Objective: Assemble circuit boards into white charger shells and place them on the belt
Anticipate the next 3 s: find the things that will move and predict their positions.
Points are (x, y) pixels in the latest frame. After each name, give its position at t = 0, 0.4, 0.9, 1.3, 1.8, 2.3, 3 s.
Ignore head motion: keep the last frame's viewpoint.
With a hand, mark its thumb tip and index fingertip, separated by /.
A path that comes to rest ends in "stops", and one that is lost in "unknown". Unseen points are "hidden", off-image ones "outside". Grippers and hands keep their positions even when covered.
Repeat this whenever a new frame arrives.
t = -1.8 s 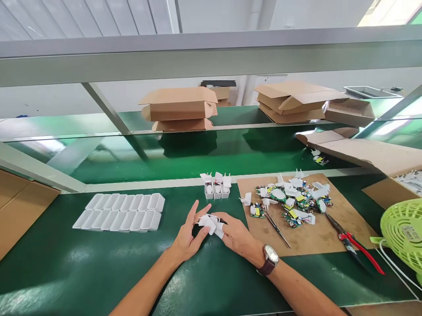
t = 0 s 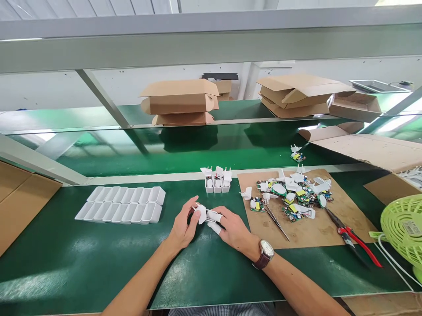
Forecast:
white charger with plug cap: (207, 215) (211, 215) (211, 217) (211, 216) (211, 215) (188, 191) (202, 182)
left hand: (196, 211)/(198, 198) (211, 225)/(200, 200) (208, 225)/(199, 202) (208, 224)/(200, 202) (208, 224)/(201, 201) (194, 196)/(183, 180) (154, 210)/(147, 202)
right hand: (211, 223)/(206, 214) (217, 210)/(208, 207) (215, 212)/(206, 210) (215, 211)/(206, 211) (214, 211)/(206, 209) (217, 216)/(208, 212) (212, 236)/(204, 233)

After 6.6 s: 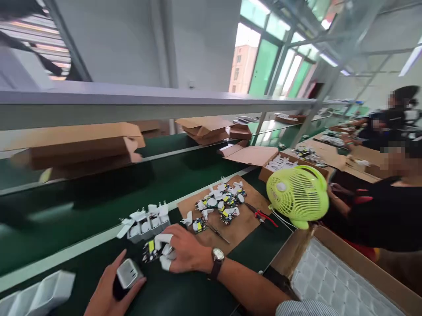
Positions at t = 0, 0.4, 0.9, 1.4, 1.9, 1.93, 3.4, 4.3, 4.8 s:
white charger shell: (128, 275) (132, 277) (128, 280) (131, 278) (129, 279) (130, 279) (136, 281) (129, 293) (130, 286)
circuit board with white plug cap: (152, 249) (134, 276) (133, 277) (136, 272) (135, 274) (136, 274) (140, 276) hidden hidden
left hand: (140, 273)/(126, 251) (134, 284)/(124, 257) (130, 285)/(128, 257) (130, 286)/(132, 257) (134, 285)/(127, 255) (134, 284)/(127, 255) (144, 287)/(134, 256) (141, 291)/(126, 256) (137, 286)/(128, 267)
right hand: (161, 260)/(154, 243) (159, 271)/(140, 263) (160, 271)/(139, 264) (162, 271)/(139, 267) (162, 272)/(140, 265) (161, 272)/(140, 265) (151, 283)/(139, 262) (153, 276)/(136, 278) (153, 279)/(140, 274)

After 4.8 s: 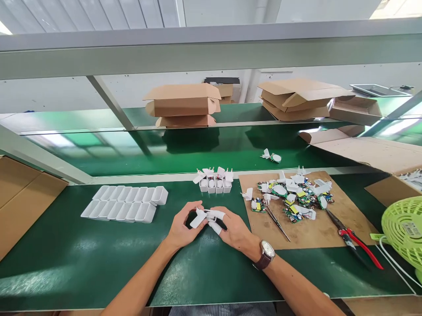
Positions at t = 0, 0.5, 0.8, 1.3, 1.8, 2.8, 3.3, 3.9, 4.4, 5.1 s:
white charger with plug cap: (204, 184) (204, 184) (204, 184) (204, 184) (204, 184) (204, 184) (196, 161) hidden hidden hidden
white charger shell: (200, 218) (200, 221) (200, 219) (200, 218) (210, 218) (190, 189) (191, 162) hidden hidden hidden
batch of white chargers: (216, 182) (216, 182) (216, 182) (216, 182) (216, 182) (216, 182) (199, 161) (159, 163) stops
white charger shell: (160, 195) (160, 195) (160, 195) (160, 195) (160, 195) (160, 195) (160, 195) (160, 195) (160, 195) (202, 199)
circuit board with white plug cap: (272, 157) (272, 157) (272, 157) (272, 157) (272, 157) (272, 157) (236, 165) (209, 171) (212, 233) (207, 226)
left hand: (204, 220)/(201, 205) (203, 220)/(200, 212) (206, 223)/(200, 206) (203, 219)/(199, 209) (209, 226)/(202, 206) (192, 194)/(181, 180) (191, 166)/(180, 156) (196, 175)/(180, 165) (160, 198)/(159, 193) (202, 208)/(202, 195)
right hand: (214, 223)/(207, 214) (213, 223)/(205, 215) (216, 224)/(209, 222) (213, 224)/(205, 217) (215, 212)/(205, 211) (229, 193)/(231, 179) (215, 170)/(212, 161) (225, 171)/(219, 162) (222, 201)/(219, 190) (222, 212)/(214, 200)

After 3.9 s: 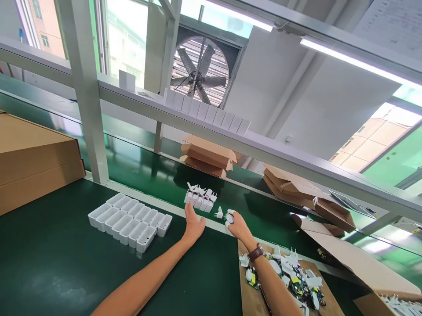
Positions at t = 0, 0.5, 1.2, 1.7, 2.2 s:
white charger shell: (164, 225) (164, 225) (202, 244) (203, 251) (204, 253)
circuit board with white plug cap: (227, 218) (227, 268) (223, 262) (246, 249) (249, 245)
left hand: (201, 216)/(192, 200) (167, 226)/(168, 220) (200, 255)/(204, 240) (202, 259)/(205, 234) (203, 260)/(210, 240)
right hand: (228, 224)/(225, 213) (222, 254)/(220, 240) (216, 269)/(212, 251) (225, 269)/(231, 248) (225, 271)/(228, 247)

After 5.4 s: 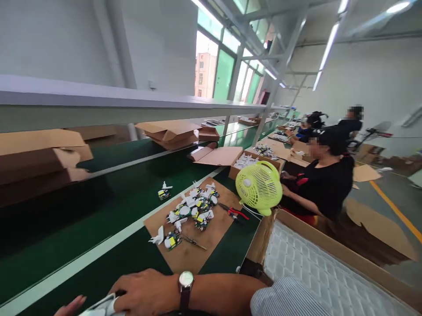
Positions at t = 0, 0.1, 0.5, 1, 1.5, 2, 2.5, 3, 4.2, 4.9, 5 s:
white charger shell: (99, 309) (95, 315) outside outside (99, 315) outside outside (91, 314) outside outside outside
circuit board with white plug cap: (164, 191) (164, 191) (164, 191) (164, 191) (164, 191) (164, 191) (164, 191) (164, 191) (155, 232) (147, 222) (147, 222)
metal tweezers: (193, 242) (193, 242) (193, 242) (193, 242) (193, 242) (193, 242) (193, 242) (193, 242) (193, 242) (191, 239) (166, 263)
right hand: outside/(109, 315) outside/(106, 312) outside outside (103, 306)/(94, 309) (104, 312)/(94, 314) (105, 311)/(94, 315) (124, 260)/(114, 256) (177, 228)/(161, 232) (194, 241)/(189, 242) (175, 257)/(170, 259)

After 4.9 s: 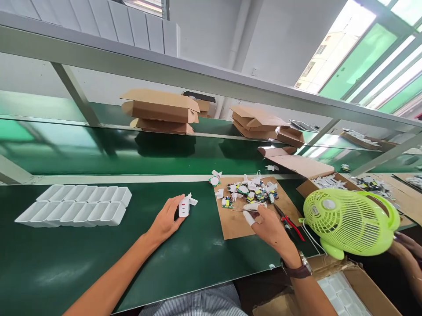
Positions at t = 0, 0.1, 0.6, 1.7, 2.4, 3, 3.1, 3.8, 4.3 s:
metal tweezers: (245, 211) (225, 210) (204, 201) (208, 205) (204, 216) (206, 209) (207, 214) (235, 222) (235, 230)
right hand: (247, 213)/(243, 211) (234, 212)/(230, 211) (202, 202)/(197, 200) (198, 204)/(192, 204) (195, 211)/(189, 207) (194, 209)/(188, 206) (198, 212)/(192, 209) (242, 225)/(237, 220) (222, 197)/(215, 191)

